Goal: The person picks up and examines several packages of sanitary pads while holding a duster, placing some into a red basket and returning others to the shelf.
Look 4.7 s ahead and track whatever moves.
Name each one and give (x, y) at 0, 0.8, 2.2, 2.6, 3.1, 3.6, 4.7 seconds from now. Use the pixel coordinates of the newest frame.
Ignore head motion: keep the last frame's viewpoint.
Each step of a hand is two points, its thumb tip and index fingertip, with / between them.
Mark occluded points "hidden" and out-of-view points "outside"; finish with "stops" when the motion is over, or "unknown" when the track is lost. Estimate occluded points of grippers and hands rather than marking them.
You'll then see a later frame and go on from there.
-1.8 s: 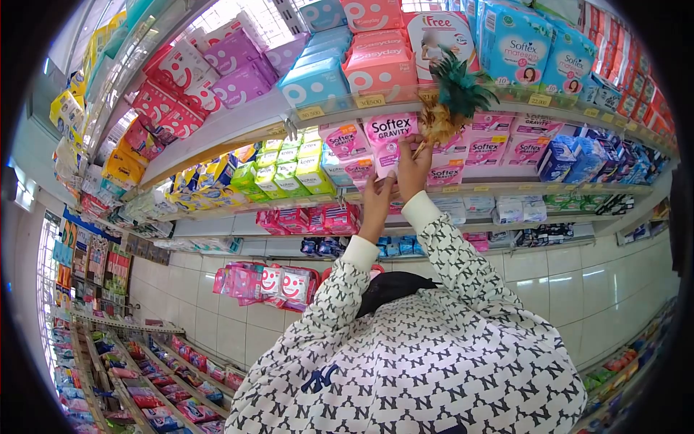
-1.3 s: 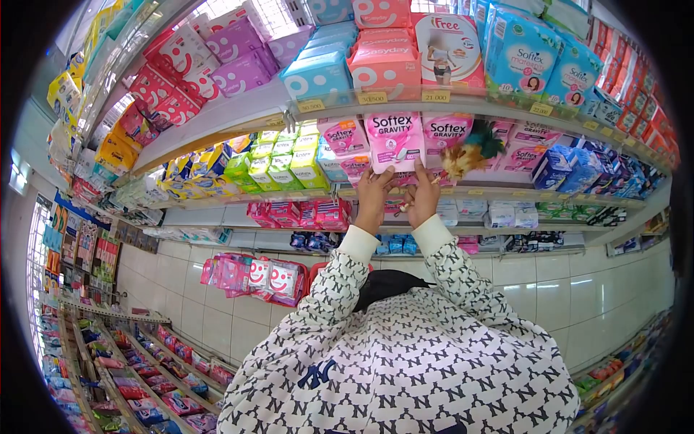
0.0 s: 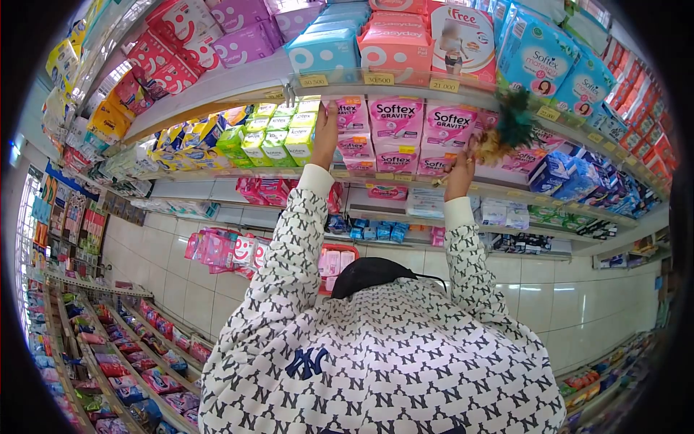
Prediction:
green and tan feather duster: (503, 130) (486, 225) (392, 341) (393, 343) (389, 349) (366, 329) (370, 325)
pink Softex Gravity pad pack: hidden hidden hidden hidden hidden (321, 272) (330, 292)
left hand: (332, 104)/(328, 100) (317, 107)/(329, 102) (352, 90)/(360, 87) (350, 100)/(349, 93) (277, 160)/(290, 163) (296, 303)/(295, 305) (312, 290)/(312, 288)
right hand: (468, 146)/(458, 150) (454, 243)/(455, 240) (368, 357)/(367, 368) (368, 361)/(367, 371) (368, 368)/(370, 379) (345, 350)/(366, 347) (352, 346)/(368, 338)

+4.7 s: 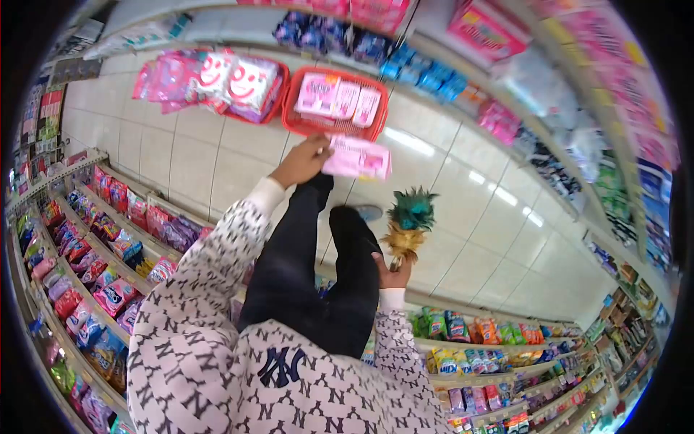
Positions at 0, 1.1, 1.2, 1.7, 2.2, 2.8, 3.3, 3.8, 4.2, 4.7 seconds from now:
green and tan feather duster: (408, 227) (587, 282) (601, 235) (643, 224) (634, 265) (604, 208) (671, 262) (649, 237) (651, 235) hidden
pink Softex Gravity pad pack: (357, 158) (512, 192) (531, 185) (542, 163) (569, 210) (559, 239) (585, 197) (548, 165) (548, 172) (580, 145)
left hand: (330, 152)/(330, 148) (555, 285)/(552, 213) (575, 266)/(569, 181) (606, 238)/(596, 163) (606, 308)/(642, 250) (596, 329)/(627, 276) (643, 290)/(637, 246) (628, 268)/(626, 239) (623, 282)/(622, 249) (657, 273)/(653, 204)
right hand: (375, 256)/(399, 246) (551, 357)/(554, 341) (570, 307)/(567, 300) (608, 279)/(603, 273) (626, 305)/(621, 297) (593, 247)/(584, 246) (632, 316)/(642, 289) (619, 286)/(611, 287) (628, 285)/(618, 286) (645, 288)/(647, 265)

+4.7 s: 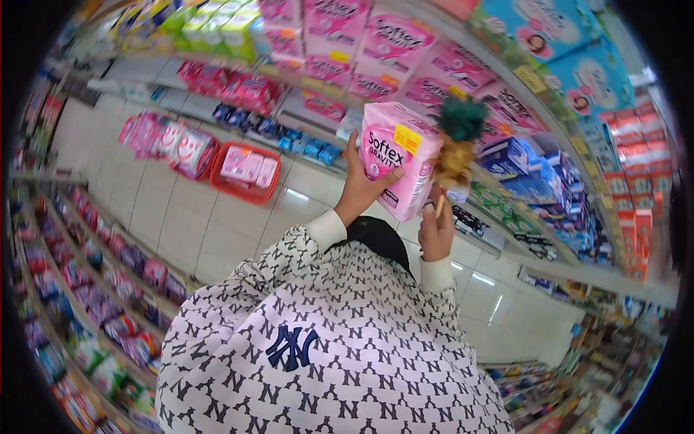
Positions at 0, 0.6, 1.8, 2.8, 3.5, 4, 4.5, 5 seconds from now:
green and tan feather duster: (457, 144) (520, 138) (485, 196) (362, 277) (280, 288) (295, 246) (418, 255) (379, 180)
pink Softex Gravity pad pack: (397, 158) (466, 111) (450, 123) (430, 107) stops
pink Softex Gravity pad pack: (253, 168) (253, 168) (253, 168) (253, 168) (267, 176) (256, 189) (272, 222) (264, 184)
left hand: (400, 171)/(365, 134) (436, 133)/(432, 99) (442, 152)/(460, 135) (238, 276)/(233, 272) (265, 188)/(264, 186) (250, 188)/(245, 187) (181, 161)/(208, 147) (243, 201)/(245, 162)
right hand: (433, 204)/(436, 190) (480, 146)/(481, 144) (460, 216)/(450, 216) (333, 300)/(346, 298) (260, 292)/(272, 303) (267, 263)/(283, 265) (296, 266)/(329, 239) (370, 235)/(365, 234)

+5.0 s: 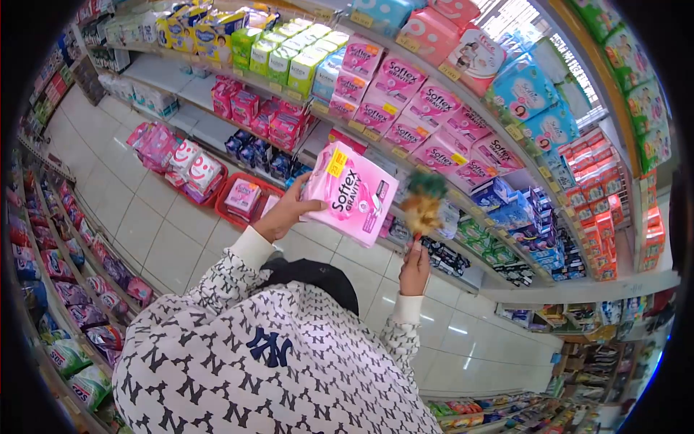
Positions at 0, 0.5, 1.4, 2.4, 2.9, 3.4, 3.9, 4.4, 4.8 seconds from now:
green and tan feather duster: (423, 204) (342, 175) (375, 142) (307, 170) (410, 147) (364, 168) (368, 155) (410, 185) (329, 157)
pink Softex Gravity pad pack: (349, 193) (339, 180) (324, 166) (312, 161) (342, 177) (298, 175) (294, 171) (337, 175) (295, 163)
left hand: (324, 206)/(315, 174) (312, 173)/(312, 152) (278, 152)/(286, 135) (280, 150)/(297, 152) (307, 151)/(308, 146) (299, 165)/(312, 162) (293, 164)/(310, 163) (317, 171)/(312, 151) (297, 175)/(295, 142)
right hand: (416, 246)/(406, 248) (368, 220)/(367, 228) (363, 186)/(350, 178) (352, 204)/(347, 205) (356, 182)/(356, 178) (372, 217)/(372, 215) (350, 201)/(341, 200) (354, 204)/(353, 195) (343, 212)/(341, 208)

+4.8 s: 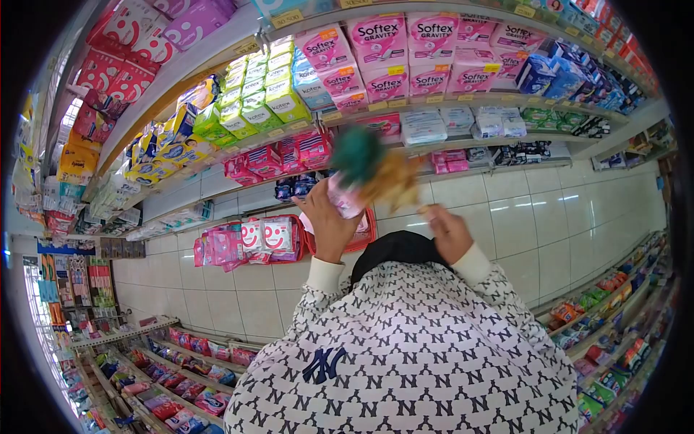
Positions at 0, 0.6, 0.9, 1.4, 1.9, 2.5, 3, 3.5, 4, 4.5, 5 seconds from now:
green and tan feather duster: (376, 171) (430, 147) (396, 177) (426, 132) (406, 169) (552, 132) (537, 114) (556, 87) (576, 82) (561, 37) (538, 55)
pink Softex Gravity pad pack: (349, 193) (361, 189) (336, 199) (348, 184) (351, 179) (451, 193) (475, 140) (504, 108) (520, 109) (486, 84) (469, 59)
left hand: (361, 208)/(333, 182) (360, 214)/(321, 185) (291, 207)/(305, 185) (316, 193)/(341, 179) (337, 196)/(358, 191) (393, 177)/(430, 181) (440, 131)/(444, 133) (497, 102)/(480, 100) (484, 130)/(469, 131) (478, 103)/(475, 104) (476, 71)/(453, 82)
right hand: (431, 217)/(425, 212) (451, 190)/(445, 192) (441, 205)/(438, 205) (447, 198)/(441, 198) (442, 207)/(441, 205) (491, 199)/(498, 147) (516, 142)/(505, 142) (533, 130)/(538, 133) (543, 125)/(552, 117) (532, 82)/(533, 64) (506, 71)/(510, 77)

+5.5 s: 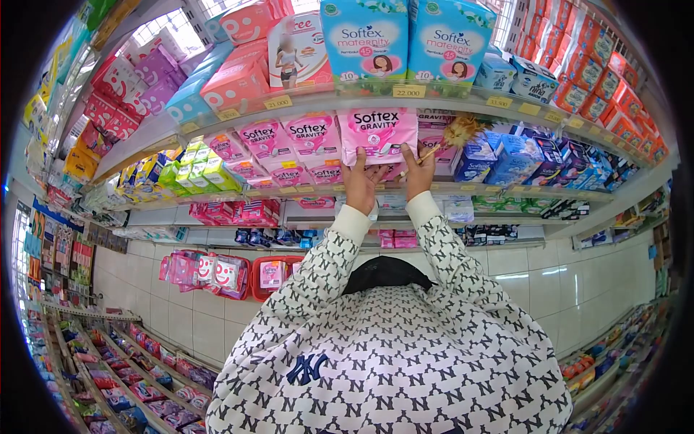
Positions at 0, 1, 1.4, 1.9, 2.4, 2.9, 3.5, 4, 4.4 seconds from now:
green and tan feather duster: (461, 130) (454, 132) (443, 156) (420, 277) (363, 328) (350, 321) (261, 231) (359, 230) (336, 249)
small pink-white Softex pad pack: (297, 269) (297, 269) (297, 269) (297, 269) (288, 259) (261, 276) (213, 308) (238, 308) (258, 295)
left hand: (362, 150)/(359, 149) (364, 164)/(364, 149) (330, 297)/(327, 295) (332, 364)/(329, 365) (311, 266)/(301, 259) (285, 286)/(273, 279) (237, 304)/(241, 288) (278, 292)/(264, 275) (287, 275)/(277, 264)
right hand: (404, 147)/(416, 150) (417, 154)/(411, 150) (428, 195)/(421, 203) (429, 297)/(427, 307) (354, 351)/(375, 339) (348, 345)/(365, 338) (279, 283)/(285, 273) (367, 283)/(369, 285) (376, 280)/(381, 283)

